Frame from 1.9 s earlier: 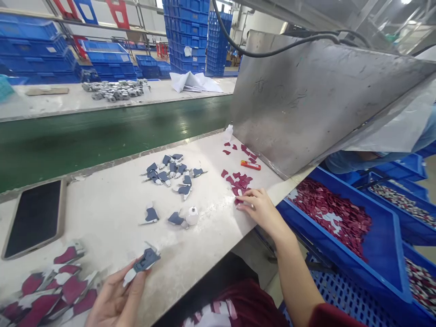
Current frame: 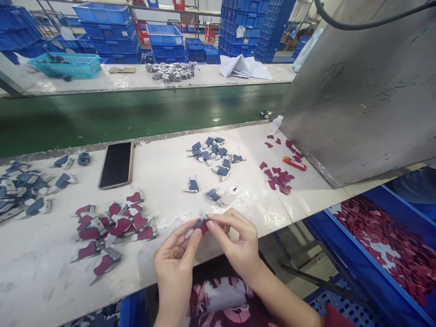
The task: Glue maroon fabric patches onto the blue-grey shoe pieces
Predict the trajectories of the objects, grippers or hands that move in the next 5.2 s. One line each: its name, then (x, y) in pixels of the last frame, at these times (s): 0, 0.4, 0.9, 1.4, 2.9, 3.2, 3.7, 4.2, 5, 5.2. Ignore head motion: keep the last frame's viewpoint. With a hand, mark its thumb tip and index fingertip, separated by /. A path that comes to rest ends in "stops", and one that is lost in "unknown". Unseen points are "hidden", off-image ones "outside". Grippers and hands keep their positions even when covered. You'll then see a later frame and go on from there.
blue-grey shoe piece: (200, 225) (205, 230) (205, 231) (198, 230) (204, 235) (194, 238) (189, 244) (191, 243) (198, 244) (187, 244)
maroon fabric patch: (204, 227) (211, 235) (205, 232) (199, 229) (206, 238) (199, 238) (195, 241) (196, 240) (193, 240) (184, 240)
left hand: (202, 229)/(194, 221) (208, 237)/(199, 224) (205, 237)/(199, 229) (197, 233)/(191, 226) (208, 242)/(196, 232) (199, 244)/(189, 236) (197, 246)/(185, 238) (198, 246)/(187, 239) (191, 239)/(190, 238) (179, 240)/(179, 239)
right hand: (210, 224)/(206, 218) (215, 231)/(206, 223) (211, 233)/(203, 225) (202, 241)/(202, 212) (212, 236)/(202, 219) (205, 235)/(191, 220) (203, 238)/(187, 221) (203, 235)/(188, 223) (204, 240)/(194, 242) (191, 245)/(184, 238)

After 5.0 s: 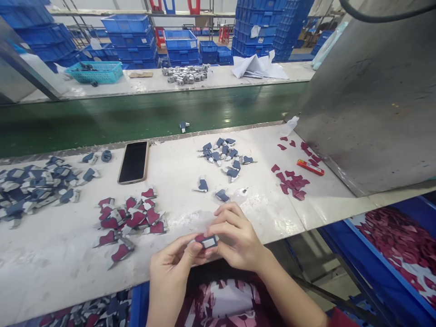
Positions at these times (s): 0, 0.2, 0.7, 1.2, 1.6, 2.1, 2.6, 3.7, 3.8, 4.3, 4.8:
blue-grey shoe piece: (206, 242) (196, 240) hidden hidden hidden hidden hidden hidden hidden hidden hidden
maroon fabric patch: (202, 237) (193, 236) hidden hidden hidden hidden hidden hidden hidden hidden hidden
translucent glue bottle: (239, 197) (239, 197) (239, 197) (246, 198) (264, 211) (256, 214) (241, 210) (247, 212) (247, 213) (239, 213) (235, 213)
blue-grey shoe piece: (184, 126) (184, 126) (184, 126) (159, 121) (186, 139) (211, 215) stops
left hand: (200, 236)/(199, 235) (189, 235)/(188, 235) (108, 213)/(106, 211) (159, 125)/(153, 122) (176, 138)/(178, 146) (209, 222)/(208, 213) stops
right hand: (212, 238)/(202, 239) (200, 242)/(193, 234) (239, 213)/(234, 212) (239, 213)/(233, 197) (247, 210)/(254, 200) (242, 213)/(244, 209) (230, 209)/(231, 206) (238, 207)/(236, 209) (239, 208)/(237, 210) (229, 210)/(230, 209) (226, 210)/(226, 208)

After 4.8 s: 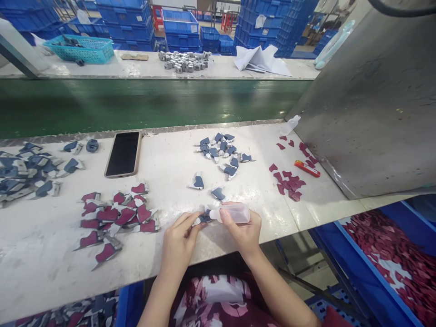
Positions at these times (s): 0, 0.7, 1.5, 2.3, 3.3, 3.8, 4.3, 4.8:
translucent glue bottle: (232, 213) (239, 221) (258, 194) (247, 191) stops
blue-grey shoe piece: (204, 217) (206, 217) (206, 216) (191, 212) (202, 225) (203, 227) (202, 230) (206, 231)
maroon fabric patch: hidden hidden hidden (283, 186) (203, 228) (205, 229) (205, 231) (207, 235)
left hand: (202, 222)/(205, 214) (200, 222)/(205, 214) (202, 222)/(204, 214) (193, 217)/(183, 208) (202, 237)/(196, 221) (203, 240)/(197, 224) (202, 237)/(194, 220) (205, 244)/(203, 231)
right hand: (222, 211)/(222, 208) (229, 216)/(228, 215) (251, 196)/(264, 192) (278, 185)/(276, 186) (208, 228)/(207, 225) (209, 228)/(211, 226) (211, 230)/(206, 216) (212, 233)/(204, 225)

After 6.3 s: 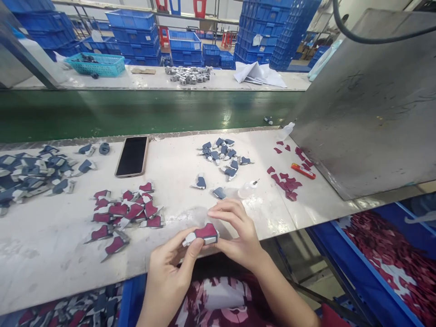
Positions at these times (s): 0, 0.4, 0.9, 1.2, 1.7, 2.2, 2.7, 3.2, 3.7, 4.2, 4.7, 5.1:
translucent glue bottle: (247, 190) (247, 190) (247, 190) (247, 190) (247, 190) (247, 190) (247, 190) (247, 190) (247, 190) (241, 193) (268, 214) (267, 217)
blue-grey shoe piece: (203, 235) (207, 245) (208, 242) (205, 232) (202, 226) (197, 221) (198, 222) (191, 228) (169, 211) stops
maroon fabric patch: (206, 232) (205, 240) (211, 239) (206, 232) (205, 229) (198, 220) (199, 222) (193, 228) (169, 211) stops
blue-grey shoe piece: (268, 120) (268, 120) (268, 120) (268, 120) (268, 120) (268, 120) (268, 120) (268, 120) (268, 120) (197, 115) (207, 123) (213, 204)
left hand: (201, 238)/(203, 227) (206, 242)/(210, 237) (207, 238)/(212, 231) (204, 237)/(200, 222) (208, 232)/(198, 218) (200, 226)/(190, 214) (198, 228)/(187, 215) (196, 231)/(187, 218) (166, 210)/(168, 205) (189, 125)/(183, 120) (193, 134)/(192, 135) (208, 216)/(205, 210)
right hand: (207, 234)/(206, 215) (215, 240)/(203, 241) (215, 238)/(214, 228) (214, 237)/(213, 212) (211, 228)/(206, 211) (208, 230)/(200, 206) (208, 227)/(199, 206) (202, 229)/(194, 210) (227, 226)/(227, 206) (231, 206)/(234, 187) (253, 206)/(264, 196) (252, 215)/(251, 202)

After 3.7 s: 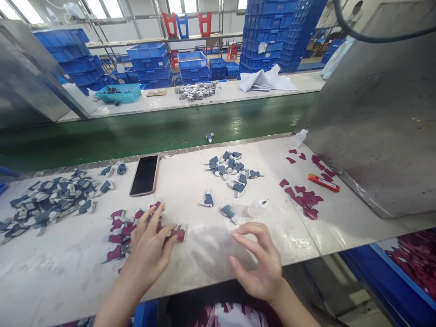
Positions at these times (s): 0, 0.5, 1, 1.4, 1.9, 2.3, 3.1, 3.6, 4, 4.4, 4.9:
translucent glue bottle: (255, 209) (252, 211) (284, 238) (281, 243) (244, 231) (243, 229) (247, 233) (254, 233) (238, 233) (237, 234) (241, 238)
blue-grey shoe piece: (209, 137) (201, 134) (209, 145) (219, 230) (212, 231) (213, 229) (213, 231) (212, 232) stops
left hand: (174, 231)/(177, 225) (196, 141)/(190, 137) (199, 152)/(199, 152) (216, 237)/(213, 231) (213, 236)/(213, 229) stops
right hand: (235, 253)/(233, 234) (241, 226)/(243, 205) (264, 227)/(276, 218) (263, 241)/(262, 224) (233, 229)/(235, 225) (234, 226)/(235, 223) (238, 228)/(238, 226) (242, 230)/(241, 228) (228, 231)/(230, 227) (227, 231)/(228, 227) (232, 234)/(232, 234)

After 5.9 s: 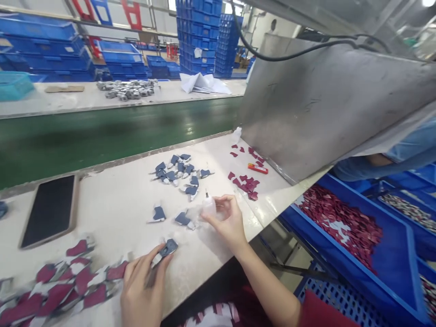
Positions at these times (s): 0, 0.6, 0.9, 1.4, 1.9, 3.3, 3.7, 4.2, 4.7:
blue-grey shoe piece: (167, 250) (159, 252) (153, 254) (152, 278) (153, 280) (160, 280) (163, 274) (162, 269) (160, 285)
maroon fabric patch: hidden (241, 178) (247, 176) (160, 282) (156, 283) (168, 283) (165, 281) (163, 279) (160, 278)
left hand: (168, 257)/(164, 246) (158, 259)/(151, 248) (151, 262)/(143, 248) (148, 289)/(143, 262) (155, 294)/(144, 269) (163, 287)/(153, 272) (164, 286)/(156, 272) (161, 282)/(157, 268) (153, 294)/(157, 276)
right hand: (203, 215)/(220, 203) (238, 180)/(237, 178) (243, 179)/(244, 173) (163, 276)/(164, 270) (162, 278)/(164, 279) (169, 280)/(153, 267) (169, 272)/(153, 266) (165, 267)/(155, 259) (159, 294)/(152, 266)

